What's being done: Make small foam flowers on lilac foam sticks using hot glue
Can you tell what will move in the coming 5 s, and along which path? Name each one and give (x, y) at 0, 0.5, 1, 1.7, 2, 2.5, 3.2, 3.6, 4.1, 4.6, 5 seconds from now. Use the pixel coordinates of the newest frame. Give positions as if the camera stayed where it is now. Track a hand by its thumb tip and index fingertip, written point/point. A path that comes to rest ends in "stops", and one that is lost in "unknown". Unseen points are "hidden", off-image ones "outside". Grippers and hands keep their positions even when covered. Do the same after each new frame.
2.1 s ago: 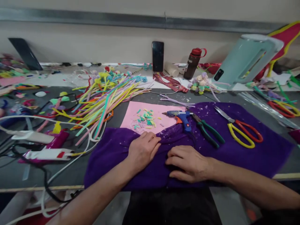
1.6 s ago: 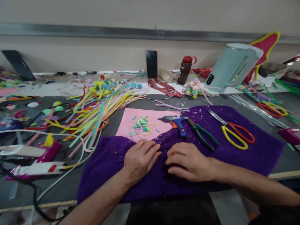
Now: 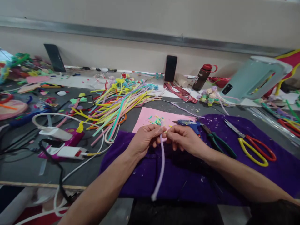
lilac foam stick with flower tip: (163, 166) (154, 171) (157, 164) (163, 168) (164, 168) (161, 169) (159, 164) (158, 166) (161, 167) (162, 166) (160, 169)
left hand: (165, 129)/(166, 133) (172, 138)/(172, 143) (165, 130)/(165, 133) (168, 133)/(168, 140) (169, 134)/(169, 141) (170, 135)/(167, 141) (171, 137)/(168, 141) (168, 134)/(166, 138) (170, 135)/(167, 139) (170, 135)/(167, 140) (171, 137)/(168, 142)
right hand: (167, 135)/(167, 139) (170, 134)/(169, 136) (177, 130)/(177, 131) (173, 133)/(173, 134) (172, 135)/(169, 136) (171, 135)/(172, 137) (173, 135)/(173, 136) (171, 135)/(170, 135) (171, 135)/(172, 137) stops

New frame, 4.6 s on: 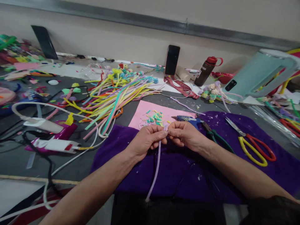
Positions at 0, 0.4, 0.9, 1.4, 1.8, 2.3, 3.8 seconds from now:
lilac foam stick with flower tip: (158, 164) (156, 167) (157, 164) (146, 154) (150, 156) (143, 148) (154, 158)
left hand: (168, 132)/(165, 137) (169, 133)/(166, 139) (168, 132)/(166, 138) (150, 118)/(153, 121) (156, 123)/(158, 126) (146, 115)/(149, 116) (156, 123)/(156, 129)
right hand: (170, 132)/(171, 135) (171, 131)/(172, 135) (170, 130)/(171, 135) (171, 128)/(172, 133) (174, 131)/(171, 131) (170, 129)/(166, 129) (161, 125)/(159, 120)

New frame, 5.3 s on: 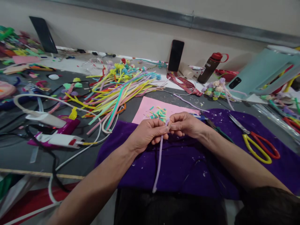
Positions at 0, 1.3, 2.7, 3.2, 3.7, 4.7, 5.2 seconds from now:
lilac foam stick with flower tip: (160, 157) (164, 147) (164, 152) (162, 156) (159, 157) (159, 154) (156, 164)
blue hot glue gun: (198, 118) (198, 118) (199, 120) (195, 118) (193, 119) (208, 106) (226, 119)
left hand: (170, 128)/(166, 132) (166, 119)/(162, 125) (168, 122)/(163, 127) (170, 124)/(165, 128) (168, 125)/(165, 130) (166, 121)/(162, 126) (167, 124)/(162, 131)
right hand: (170, 127)/(170, 129) (201, 99)/(195, 101) (198, 126)/(203, 133) (194, 122)/(200, 132) (192, 119)/(199, 130) (206, 121)/(198, 113) (225, 140)/(203, 130)

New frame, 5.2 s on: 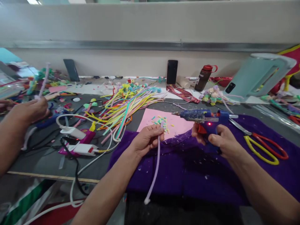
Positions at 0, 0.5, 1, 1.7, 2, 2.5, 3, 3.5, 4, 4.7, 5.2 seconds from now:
lilac foam stick with flower tip: (158, 164) (164, 159) stops
blue hot glue gun: (206, 121) (203, 131) (197, 131) (195, 131) (195, 130) (194, 130) (193, 132) (194, 131) (193, 132) (193, 132) (201, 127)
right hand: (210, 137)/(196, 132) (200, 147)/(194, 144) (201, 141)/(191, 144) (197, 140)/(195, 148) (197, 140)/(196, 149) (195, 140)/(198, 151) (195, 141)/(197, 151) (195, 141)/(197, 150) (194, 141)/(198, 150) (194, 142)/(198, 151) (198, 138)/(195, 138)

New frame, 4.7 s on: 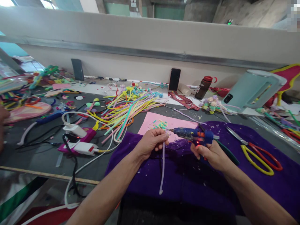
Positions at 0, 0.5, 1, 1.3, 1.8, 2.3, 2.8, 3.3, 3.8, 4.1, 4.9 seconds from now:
lilac foam stick with flower tip: (164, 162) (163, 161) (164, 161) (164, 161) (163, 166) (164, 169) (163, 171) (153, 175) stops
blue hot glue gun: (195, 136) (204, 132) (195, 128) (192, 129) (189, 129) (184, 124) stops
left hand: (169, 135)/(166, 140) (169, 134)/(165, 139) (170, 134)/(165, 140) (169, 135)/(165, 139) (167, 134)/(165, 141) (168, 135)/(165, 142) (168, 137)/(167, 143) (171, 141)/(171, 146) (172, 143)/(171, 149) stops
right hand: (195, 147)/(198, 156) (199, 143)/(196, 143) (194, 129)/(191, 137) (194, 128)/(191, 134) (197, 133)/(197, 130) (197, 132)/(198, 129) (170, 138)/(169, 137) (182, 128)/(180, 129) (177, 136)/(177, 137) (178, 135)/(177, 137) (176, 138)/(175, 140)

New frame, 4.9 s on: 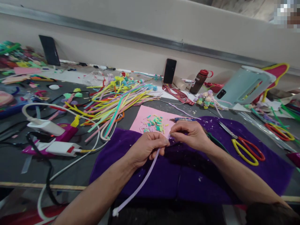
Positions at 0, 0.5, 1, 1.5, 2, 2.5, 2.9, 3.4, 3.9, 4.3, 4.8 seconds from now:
lilac foam stick with flower tip: (146, 177) (146, 172) (147, 162) (153, 161) (140, 151) (132, 150) (132, 149) (131, 147) (124, 139) stops
left hand: (169, 141)/(168, 147) (167, 139)/(168, 144) (167, 136)/(169, 143) (166, 133)/(170, 135) (155, 125)/(157, 125) (149, 121)/(151, 122) (147, 121)/(150, 121) (147, 121)/(150, 122) (131, 114)/(135, 114) stops
right hand: (173, 135)/(171, 137) (178, 124)/(172, 126) (174, 129)/(169, 128) (161, 144)/(160, 150) (171, 136)/(170, 142) (166, 131)/(166, 134) (155, 129)/(153, 129) (147, 137)/(140, 130) (175, 102)/(173, 105) (172, 103)/(174, 105) (153, 123)/(152, 122)

